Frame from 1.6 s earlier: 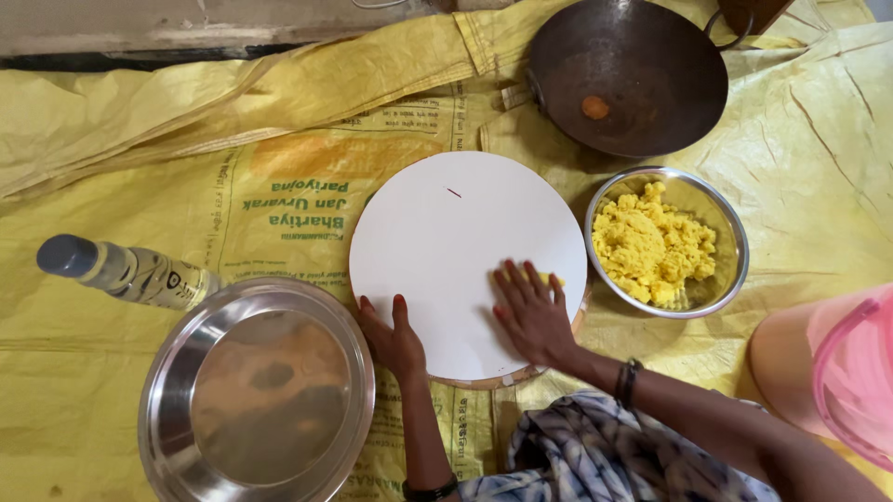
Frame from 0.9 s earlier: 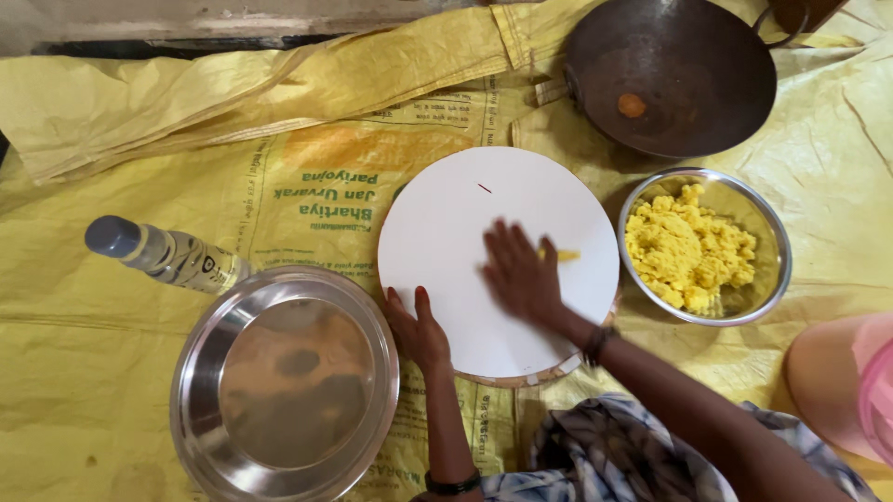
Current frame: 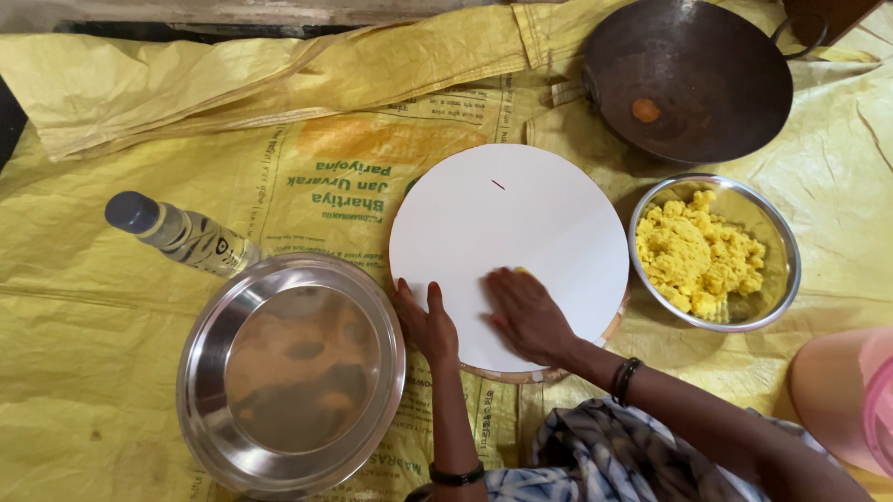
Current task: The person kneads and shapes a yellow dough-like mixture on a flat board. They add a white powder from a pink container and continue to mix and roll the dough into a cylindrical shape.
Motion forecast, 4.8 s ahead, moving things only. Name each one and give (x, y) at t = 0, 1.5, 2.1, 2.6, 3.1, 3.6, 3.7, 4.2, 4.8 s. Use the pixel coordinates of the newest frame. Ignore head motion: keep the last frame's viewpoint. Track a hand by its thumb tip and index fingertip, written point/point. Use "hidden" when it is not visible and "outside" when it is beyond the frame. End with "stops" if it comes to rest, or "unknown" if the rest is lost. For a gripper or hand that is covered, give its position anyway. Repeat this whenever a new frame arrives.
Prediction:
small yellow dough piece: (520, 275) (487, 254) (457, 238) (457, 226) (439, 269) (454, 292) (457, 297) (473, 321) (526, 267)
left hand: (432, 285)/(399, 279) (422, 283)/(395, 273) (403, 286)/(385, 282) (387, 293)/(381, 285) (381, 302)/(380, 293) (368, 309)/(369, 295) (366, 309)/(361, 296) (352, 316)/(354, 301) (368, 307)/(365, 292)
right hand: (492, 309)/(493, 272) (443, 286)/(434, 249) (404, 258)/(409, 220) (398, 234)/(399, 203) (389, 296)/(380, 265) (408, 294)/(403, 281) (403, 259)/(408, 258) (434, 360)/(422, 324) (541, 229)/(534, 220)

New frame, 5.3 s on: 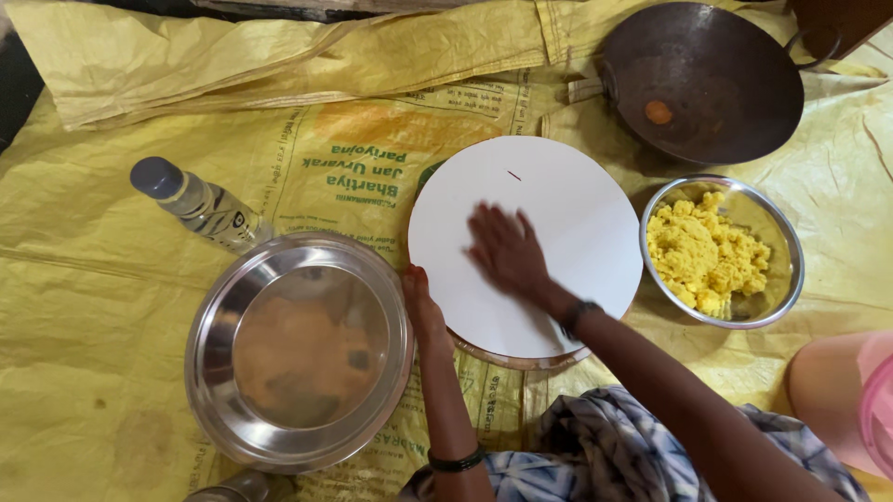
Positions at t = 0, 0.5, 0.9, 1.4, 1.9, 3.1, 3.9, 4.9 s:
small yellow dough piece: (525, 267) (509, 285) (497, 215) (505, 165) hidden (537, 189) (554, 289) (560, 281)
left hand: (420, 269)/(412, 262) (421, 268)/(416, 266) (424, 265)/(417, 263) (431, 262)/(414, 263) (433, 263)/(415, 262) (432, 265)/(412, 267) (420, 273)/(411, 268) (404, 281)/(407, 271)
right hand: (474, 252)/(475, 219) (459, 323)/(469, 272) (497, 181)/(510, 153) (508, 137)/(529, 115) (475, 140)/(495, 113) (572, 192)/(545, 171) (569, 288)/(563, 265) (533, 365)/(520, 336)

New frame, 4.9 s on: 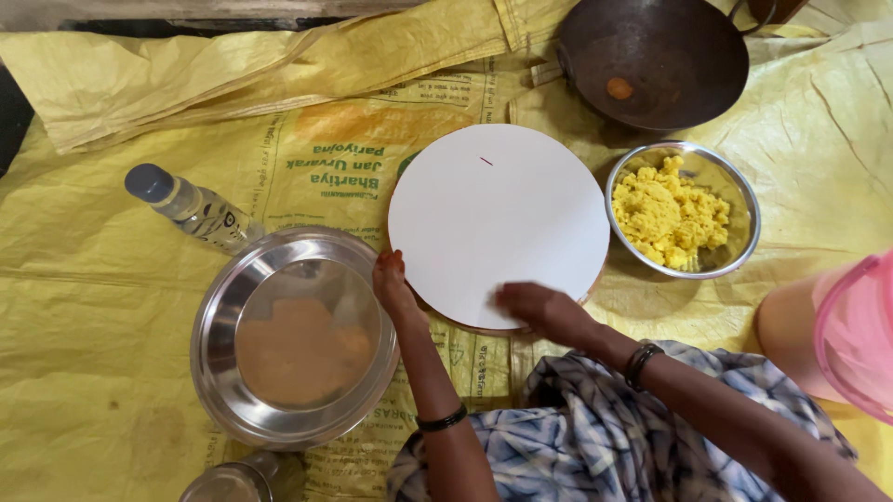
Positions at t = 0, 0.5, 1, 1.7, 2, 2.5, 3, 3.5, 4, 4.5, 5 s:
small yellow dough piece: (538, 250) (542, 245) (580, 150) (565, 144) stops
round white board with red rim: (498, 226) (498, 226) (498, 226) (498, 223) (495, 223) (416, 151) (341, 128) (340, 145) stops
left hand: (385, 257)/(389, 249) (385, 253)/(385, 247) (395, 251)/(392, 246) (411, 261)/(406, 256) (387, 261)/(389, 257) (384, 253)/(371, 253) (385, 248)/(370, 247) (392, 250)/(376, 249) (401, 250)/(389, 247) (568, 349)/(569, 344) (624, 403)/(636, 406)
right hand: (507, 319)/(494, 295) (552, 211)/(532, 220) (639, 119)/(609, 142) (578, 267)/(575, 268) (569, 272)/(564, 270) (470, 183)/(469, 180) (370, 174)/(368, 188) (428, 173)/(426, 149) (500, 294)/(502, 236) (515, 300)/(512, 237) (514, 297)/(514, 233)

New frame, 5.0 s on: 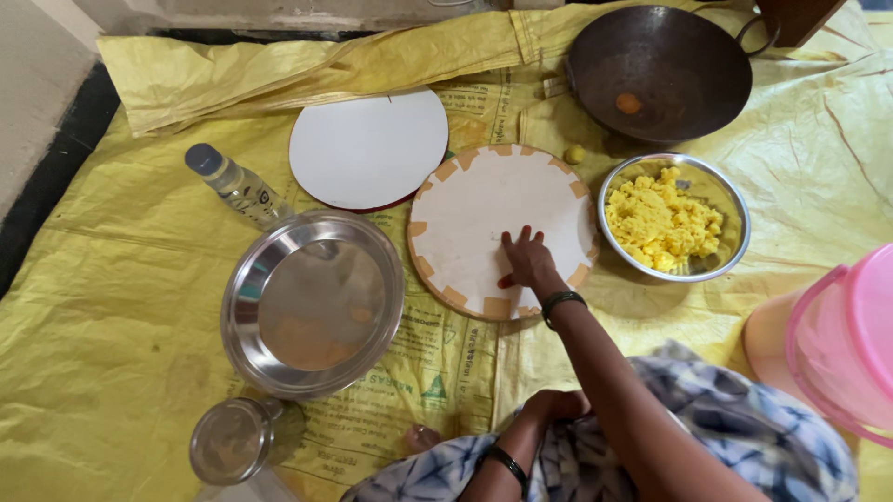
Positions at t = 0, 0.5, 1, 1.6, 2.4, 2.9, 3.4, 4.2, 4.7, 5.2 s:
handful of crumbly yellow dough: hidden hidden hidden hidden hidden (655, 200) (498, 221) (482, 222) (492, 227) (480, 219)
left hand: (599, 396)/(611, 402) (633, 375)/(631, 364) (529, 340)/(518, 335) (509, 259)/(502, 242) (504, 254)/(498, 240) (489, 248)/(481, 236) (454, 235)/(449, 229) (450, 231)/(448, 226) stops
right hand: (505, 288)/(510, 230) (504, 287)/(511, 232) (534, 254)/(530, 234) (605, 219)/(644, 194) (649, 193)/(654, 192) (681, 182)/(660, 177) (502, 209)/(500, 199) (484, 232)/(487, 206) (516, 206)/(515, 189) (470, 261)/(468, 232)

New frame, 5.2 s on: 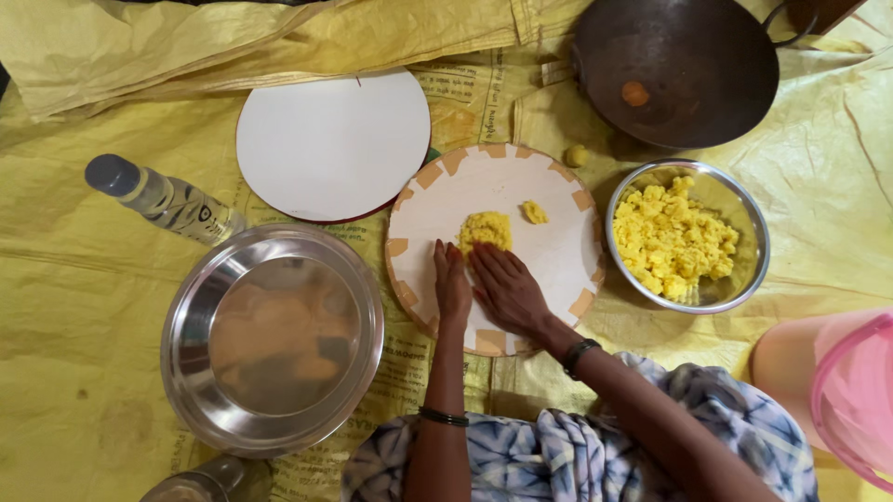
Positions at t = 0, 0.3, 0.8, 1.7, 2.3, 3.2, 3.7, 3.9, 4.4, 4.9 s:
left hand: (455, 248)/(437, 238) (456, 249)/(446, 239) (508, 267)/(499, 242) (465, 248)/(445, 228) stops
right hand: (476, 288)/(473, 253) (514, 274)/(502, 254) (512, 246)/(512, 226) (492, 252)/(487, 227) (517, 256)/(519, 241) (502, 258)/(496, 240) (494, 207)/(495, 204) (512, 233)/(507, 227) (527, 263)/(526, 248) (559, 214)/(555, 196)

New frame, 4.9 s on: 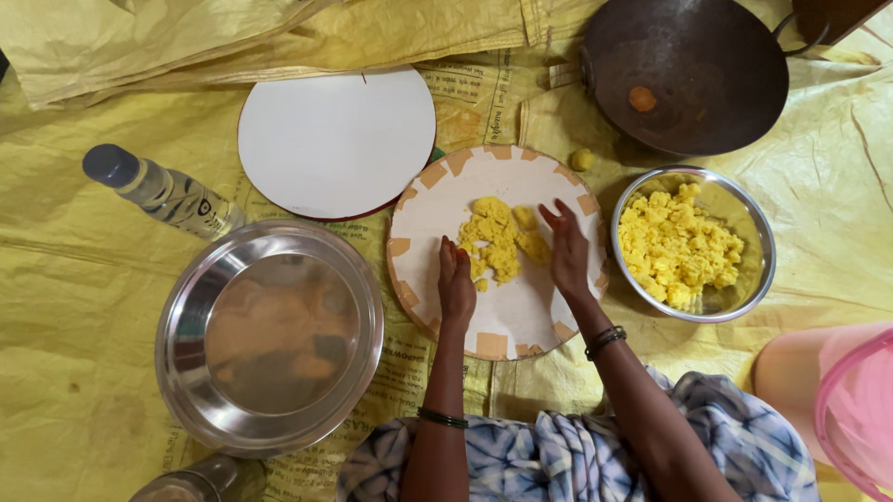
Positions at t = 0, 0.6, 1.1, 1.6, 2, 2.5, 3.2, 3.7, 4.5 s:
right hand: (562, 220)/(558, 202) (538, 247)/(544, 219) (545, 241)/(552, 223) (530, 252)/(553, 218) (537, 234)/(540, 241) (542, 230)/(545, 243) (537, 241)/(546, 236) (541, 237)/(550, 230) (539, 229)/(540, 220)

